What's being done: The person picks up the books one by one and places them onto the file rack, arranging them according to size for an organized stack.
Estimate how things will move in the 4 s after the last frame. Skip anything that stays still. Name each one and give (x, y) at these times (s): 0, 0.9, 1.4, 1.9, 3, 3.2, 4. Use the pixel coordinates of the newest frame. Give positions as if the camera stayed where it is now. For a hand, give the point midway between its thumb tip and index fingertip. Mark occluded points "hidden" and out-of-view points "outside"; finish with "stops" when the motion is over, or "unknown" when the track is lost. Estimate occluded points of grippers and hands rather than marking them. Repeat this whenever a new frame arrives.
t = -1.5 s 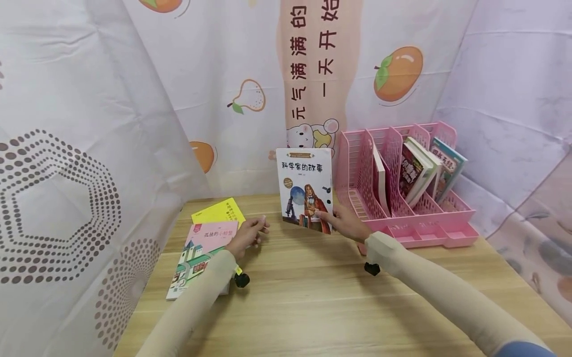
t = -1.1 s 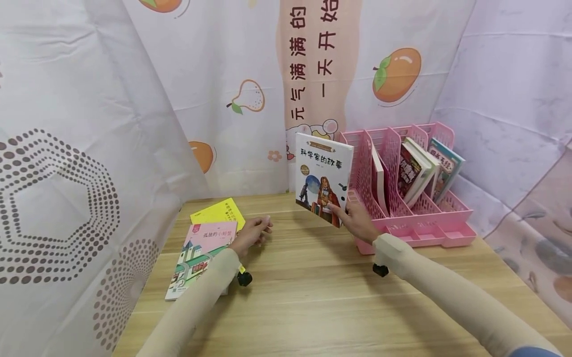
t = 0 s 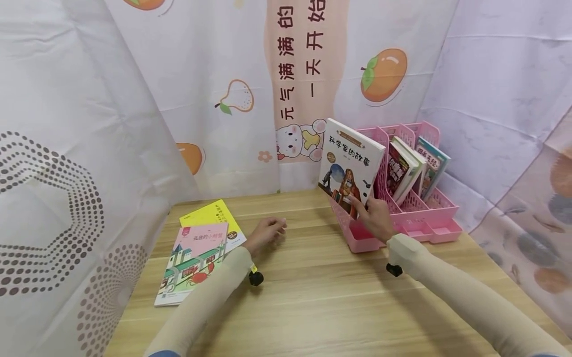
white illustrated book: (349, 168) (370, 169) (387, 165) (395, 164) (402, 161) (401, 160) (386, 165)
left hand: (290, 224) (305, 226) (311, 227) (323, 230) (349, 228) (355, 226) (357, 226)
right hand: (358, 200) (377, 201) (390, 199) (398, 200) (409, 199) (406, 198) (398, 197)

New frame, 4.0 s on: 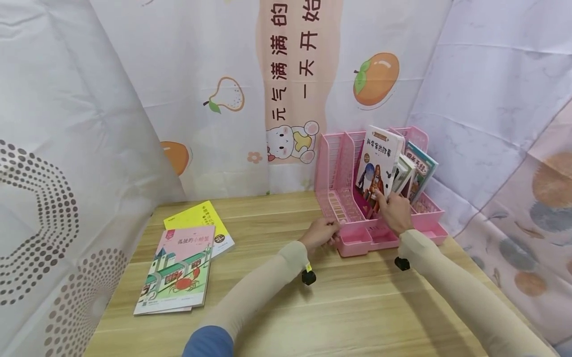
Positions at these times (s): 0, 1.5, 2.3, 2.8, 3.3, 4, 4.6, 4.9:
left hand: (348, 230) (347, 230) (316, 219) (278, 209) (262, 216) (230, 228) (205, 236) (188, 244)
right hand: (389, 201) (379, 203) (348, 201) (322, 212) (301, 222) (285, 227) (273, 233) (271, 236)

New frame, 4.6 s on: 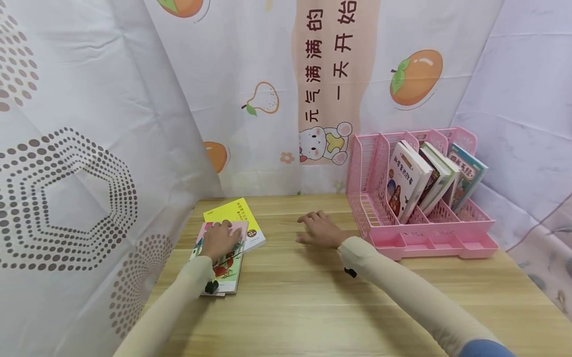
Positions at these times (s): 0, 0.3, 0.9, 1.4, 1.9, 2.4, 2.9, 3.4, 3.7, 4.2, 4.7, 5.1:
pink book with house and crab cover: (218, 257) (218, 257) (217, 255) (228, 255) (241, 252) (253, 240) (266, 231) (282, 209) (293, 200) (310, 189) (324, 181) (336, 177)
left hand: (239, 230) (224, 236) (210, 254) (213, 261) (229, 250) (241, 239) (250, 238) (259, 240) (268, 238) (277, 236) (284, 237) (292, 238)
right hand: (302, 231) (300, 234) (304, 233) (307, 236) (303, 242) (287, 257) (286, 251) (299, 233) (307, 225) (321, 216) (336, 205) (346, 201)

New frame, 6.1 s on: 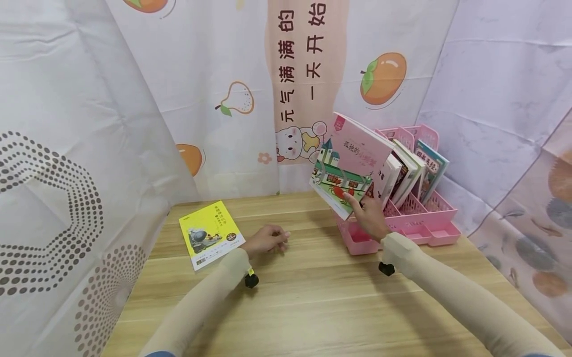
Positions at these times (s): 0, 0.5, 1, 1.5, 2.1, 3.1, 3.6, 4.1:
pink book with house and crab cover: (350, 167) (366, 164) (383, 164) (393, 161) (402, 160) (406, 160) (422, 153) (396, 160)
left hand: (292, 240) (301, 239) (307, 238) (322, 237) (339, 236) (354, 230) stops
right hand: (351, 195) (370, 205) (387, 207) (391, 201) (396, 192) (400, 195) (410, 193) (399, 198)

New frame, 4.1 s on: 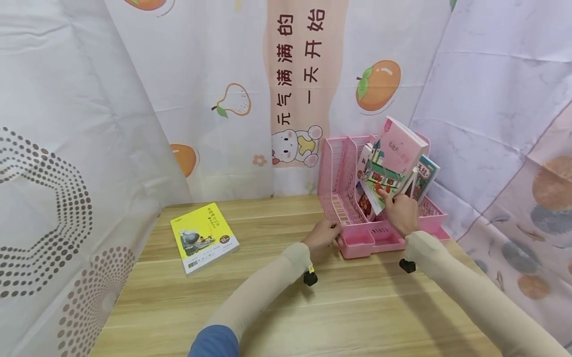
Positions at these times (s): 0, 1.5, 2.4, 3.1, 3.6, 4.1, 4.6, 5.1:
pink book with house and crab cover: (391, 165) (373, 179) stops
left hand: (350, 233) (331, 229) (276, 220) (248, 226) (225, 237) (196, 251) (199, 255) (198, 258)
right hand: (393, 202) (367, 201) (317, 206) (296, 214) (281, 219) (277, 221) (278, 224) (279, 227)

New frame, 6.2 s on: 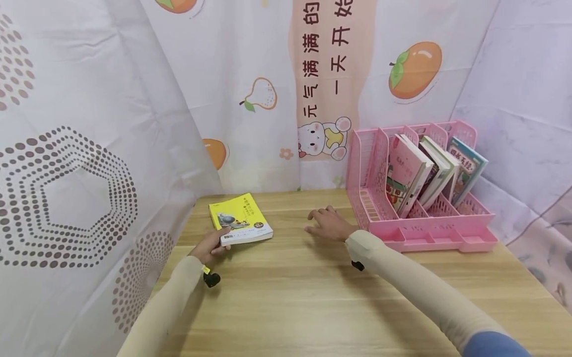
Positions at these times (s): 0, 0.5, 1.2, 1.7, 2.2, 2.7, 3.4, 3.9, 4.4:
yellow book: (240, 219) (244, 218) (251, 213) (261, 213) (267, 214) (274, 216) (293, 204) (302, 198) (315, 193)
left hand: (235, 231) (234, 224) (239, 221) (247, 221) (253, 223) (261, 226) (264, 234) (268, 234) (272, 232)
right hand: (312, 225) (312, 226) (309, 225) (300, 224) (289, 228) (291, 228) (306, 222) (316, 220) (326, 214)

